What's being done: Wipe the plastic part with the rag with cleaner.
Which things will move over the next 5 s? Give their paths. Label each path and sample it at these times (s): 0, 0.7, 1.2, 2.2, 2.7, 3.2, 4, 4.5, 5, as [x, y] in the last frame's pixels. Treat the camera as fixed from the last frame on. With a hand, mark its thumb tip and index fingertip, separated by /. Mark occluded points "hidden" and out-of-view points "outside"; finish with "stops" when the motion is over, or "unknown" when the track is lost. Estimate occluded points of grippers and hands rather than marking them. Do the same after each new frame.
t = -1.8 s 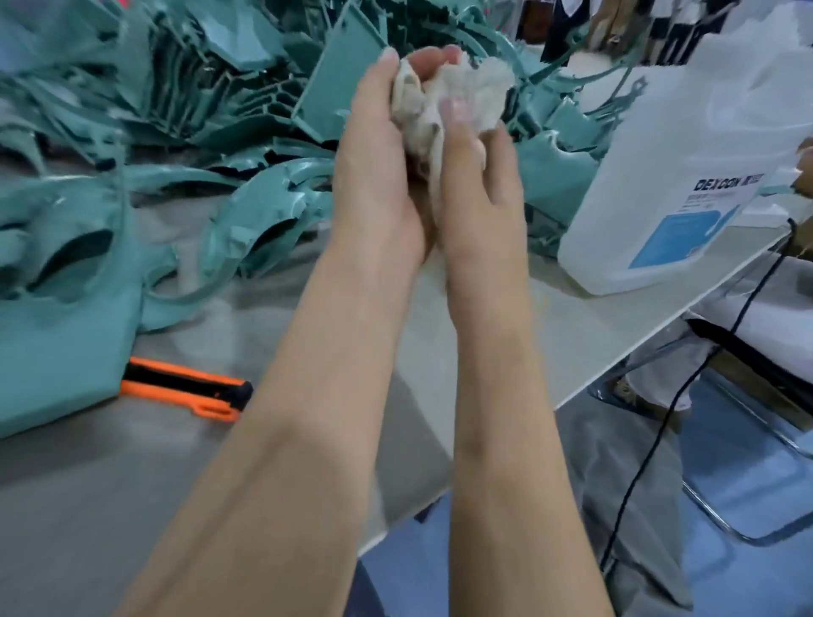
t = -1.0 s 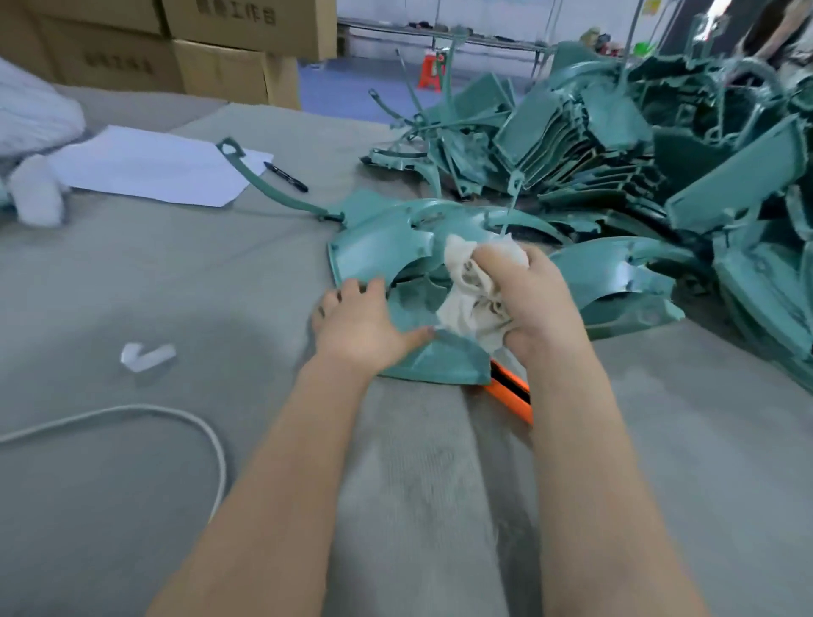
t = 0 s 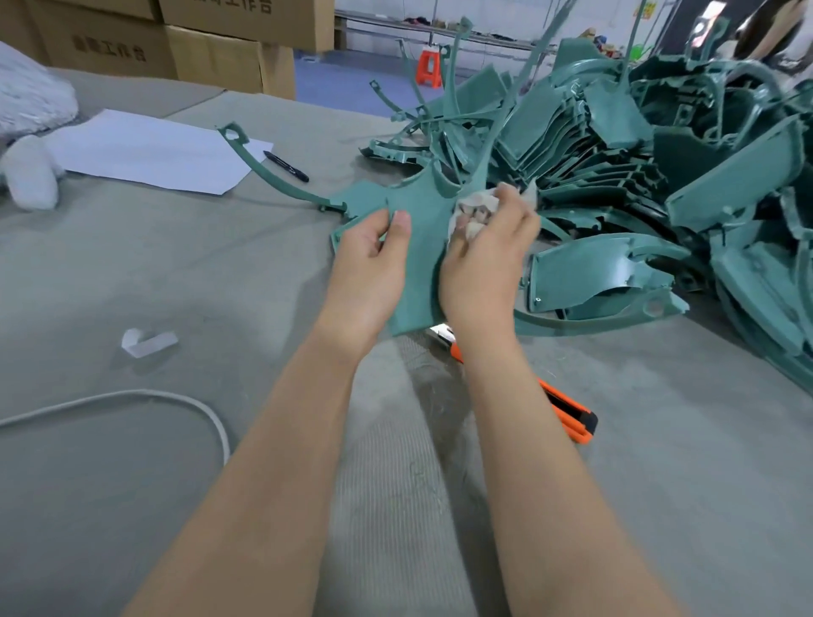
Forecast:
off-white rag: [478, 211] [461, 203] [556, 238] [574, 249] [587, 242] [567, 247] [388, 229] [371, 239] [383, 207]
green plastic part with long curved arm: [422, 254] [410, 266] [454, 246] [372, 248] [363, 244] [367, 246] [366, 184] [360, 193] [357, 178]
left hand: [400, 211]/[408, 242] [385, 213]/[401, 234] [333, 170]/[398, 205] [370, 256]/[370, 243] [357, 250]/[353, 240] [356, 247]/[359, 236] [331, 171]/[386, 184] [347, 190]/[376, 208] [365, 199]/[383, 193]
right hand: [463, 229]/[494, 182] [454, 207]/[474, 192] [554, 223]/[536, 235] [587, 206]/[584, 204] [650, 205]/[624, 198] [594, 222]/[586, 232] [361, 246]/[369, 202] [377, 255]/[365, 228] [374, 234]/[370, 194]

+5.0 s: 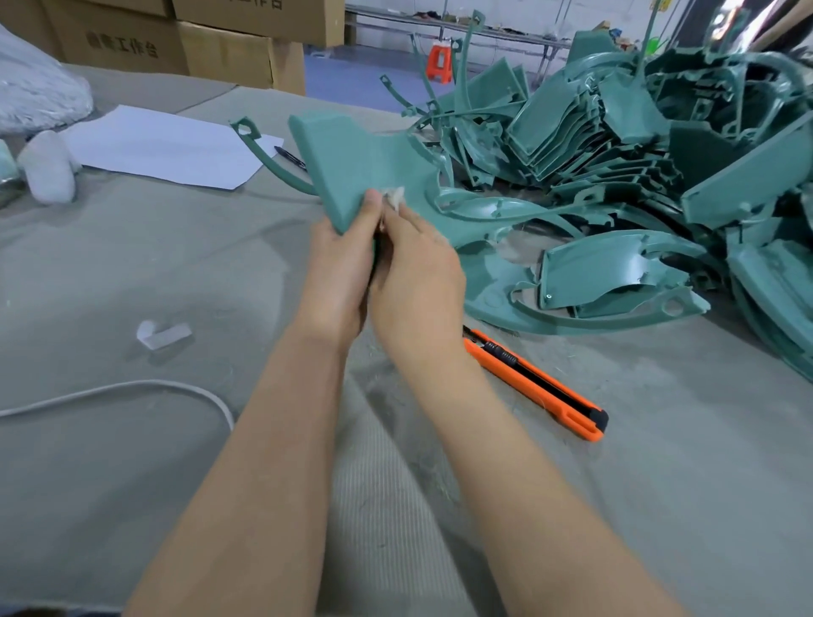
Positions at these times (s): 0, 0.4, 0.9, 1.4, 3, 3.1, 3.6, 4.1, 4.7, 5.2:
off-white rag: [394, 201] [420, 183] [473, 197] [500, 195] hidden [452, 290] [455, 259] [457, 225] [394, 244] [387, 237]
green plastic part with long curved arm: [368, 172] [372, 173] [369, 179] [450, 198] [459, 182] [496, 201] [388, 262] [494, 254] [447, 288] [470, 257]
left hand: [377, 194]/[395, 188] [389, 198]/[405, 189] [371, 183]/[379, 173] [452, 211]/[463, 210] [460, 191]/[468, 209] [451, 170]/[491, 202] [365, 217]/[392, 222] [455, 166]/[475, 182] [431, 240]/[440, 242] [350, 200]/[404, 206]
right hand: [385, 229]/[381, 188] [408, 194]/[410, 192] [488, 177]/[505, 149] [544, 159]/[498, 194] [478, 231]/[478, 229] [523, 234]/[510, 227] [432, 193]/[444, 210] [517, 204]/[514, 233] [464, 221]/[515, 216] [513, 212]/[538, 230]

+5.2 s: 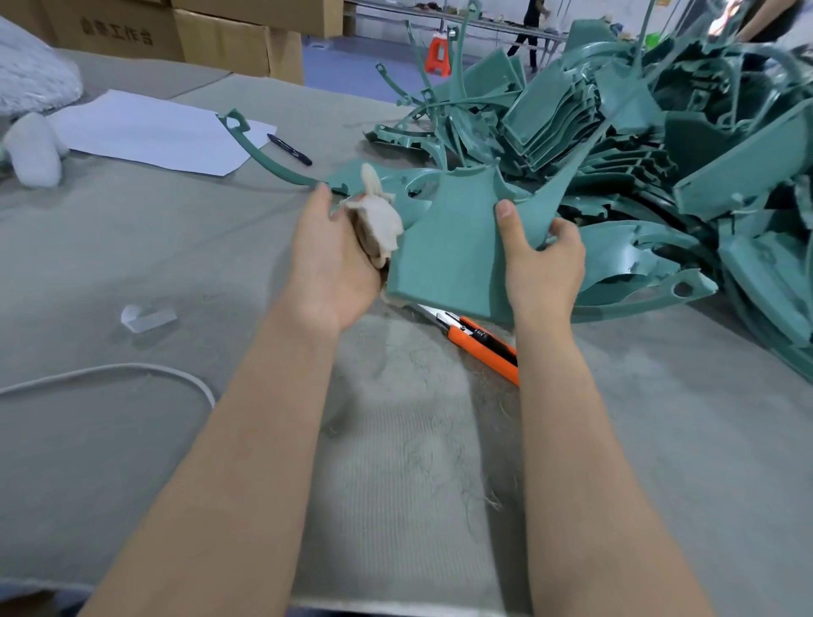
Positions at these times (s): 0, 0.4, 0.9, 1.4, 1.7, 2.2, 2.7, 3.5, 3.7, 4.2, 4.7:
off-white rag: [376, 223] [370, 214] [411, 218] [372, 203] [399, 204] [433, 215] [428, 261] [432, 258] [425, 250] [354, 215] [418, 275]
green plastic part with long curved arm: [460, 244] [501, 214] [468, 239] [468, 223] [509, 216] [493, 187] [480, 194] [477, 195] [459, 193] [400, 171] [402, 194]
left hand: [338, 185]/[393, 192] [378, 214]/[369, 215] [404, 199]/[416, 212] [373, 197]/[403, 206] [401, 198]/[419, 192] [436, 191]/[465, 182] [415, 196]/[448, 200] [445, 225]/[468, 221] [446, 224]/[456, 208] [399, 208]/[416, 198] [374, 217]/[395, 204]
right hand: [503, 199]/[528, 218] [545, 185]/[547, 211] [516, 200]/[538, 221] [537, 187]/[544, 214] [588, 209]/[577, 242] [548, 196]/[550, 224] [496, 199]/[500, 184] [497, 195]/[498, 194] [492, 189]/[479, 192] [381, 234]/[384, 228] [421, 262]/[404, 251]

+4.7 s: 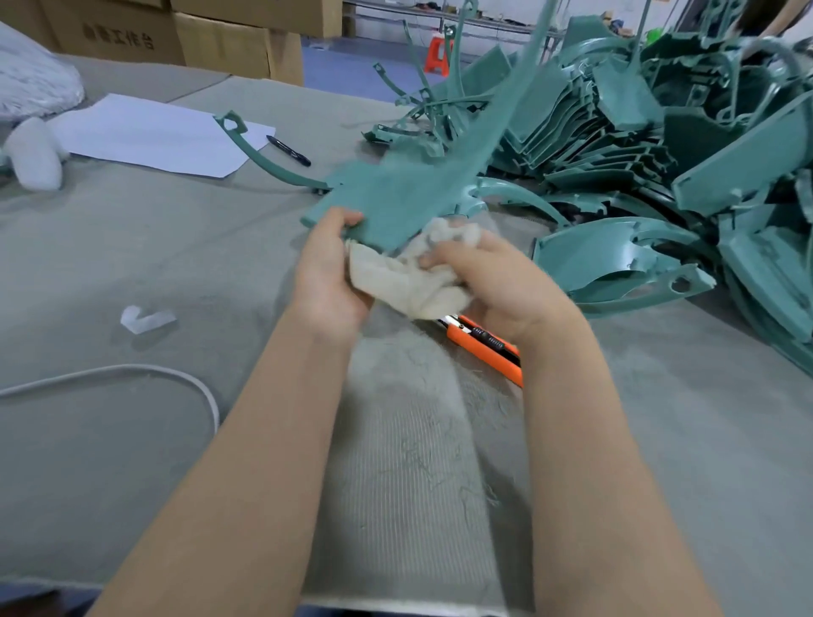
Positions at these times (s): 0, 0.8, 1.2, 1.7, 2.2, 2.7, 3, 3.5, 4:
off-white rag: [417, 274] [430, 147] [495, 205] [518, 205] [542, 241] [479, 255] [491, 264] [512, 253] [518, 252]
green plastic part with long curved arm: [400, 193] [378, 181] [389, 211] [420, 229] [362, 222] [365, 220] [357, 219] [377, 233] [335, 206]
left hand: [372, 216]/[393, 203] [368, 168]/[420, 170] [345, 177]/[384, 182] [408, 239]/[409, 216] [344, 222]/[343, 208] [344, 218]/[343, 207] [341, 216]/[341, 202] [347, 227]/[358, 205] [314, 208]/[313, 190]
right hand: [419, 261]/[402, 249] [408, 196]/[412, 151] [489, 217]/[492, 197] [529, 207]/[519, 209] [595, 199]/[550, 220] [501, 228]/[495, 221] [516, 218]/[529, 196] [535, 201]/[528, 198] [544, 207]/[536, 208]

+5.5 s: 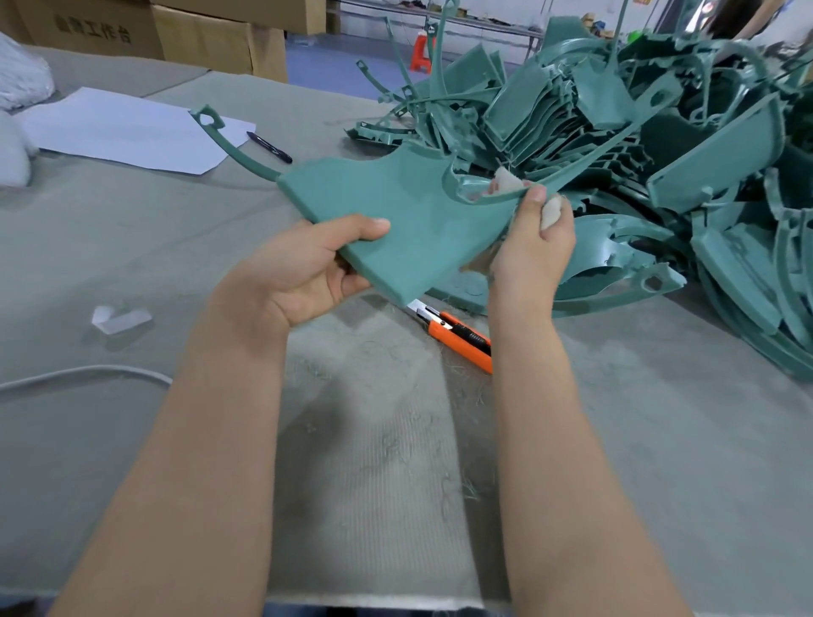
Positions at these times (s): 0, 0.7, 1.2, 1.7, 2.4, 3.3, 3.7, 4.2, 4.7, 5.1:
off-white rag: [523, 204] [516, 194] [530, 208] [544, 222] [539, 214] [385, 292] [321, 145] [367, 158] [429, 282] [422, 299]
green plastic part with long curved arm: [406, 216] [403, 240] [371, 255] [346, 251] [337, 247] [317, 155] [358, 160] [345, 126] [449, 146] [404, 167]
left hand: [387, 224]/[393, 205] [373, 237]/[377, 222] [343, 245]/[362, 228] [318, 237]/[331, 214] [305, 227]/[321, 208] [331, 186]/[325, 165] [306, 152]/[366, 154] [299, 98]/[413, 122] [398, 180]/[361, 135] [359, 157]/[285, 132]
right hand: [531, 191]/[512, 205] [548, 192]/[550, 190] unknown

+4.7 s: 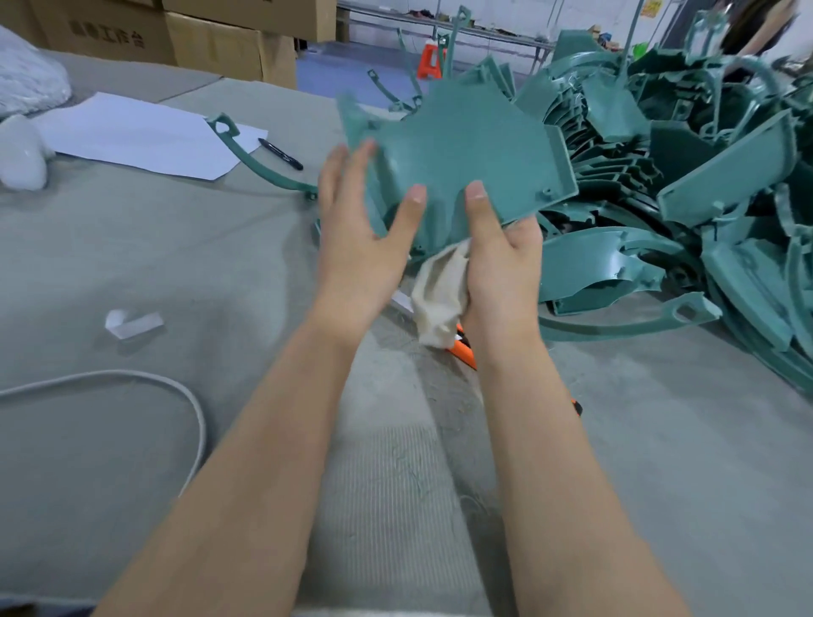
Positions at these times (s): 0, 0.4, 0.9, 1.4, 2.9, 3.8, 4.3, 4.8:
off-white rag: [441, 293] [433, 309] [477, 175] [393, 174] [449, 284] [469, 309] [456, 267] [487, 225]
green plastic part with long curved arm: [464, 159] [418, 178] [398, 169] [409, 186] [440, 192] [433, 233] [361, 179] [401, 214]
left hand: [412, 192]/[376, 146] [375, 169]/[302, 142] [401, 188]/[402, 174] [366, 165]/[408, 171] [410, 170]/[420, 162] [393, 189]/[406, 188] [305, 168]/[323, 162] [360, 190]/[370, 186]
right hand: [467, 194]/[466, 175] [453, 192]/[425, 227] [440, 203]/[424, 206] [382, 218]/[372, 213] [479, 213]/[439, 225] [511, 220]/[469, 245] [505, 190]/[452, 229] [496, 194]/[472, 189]

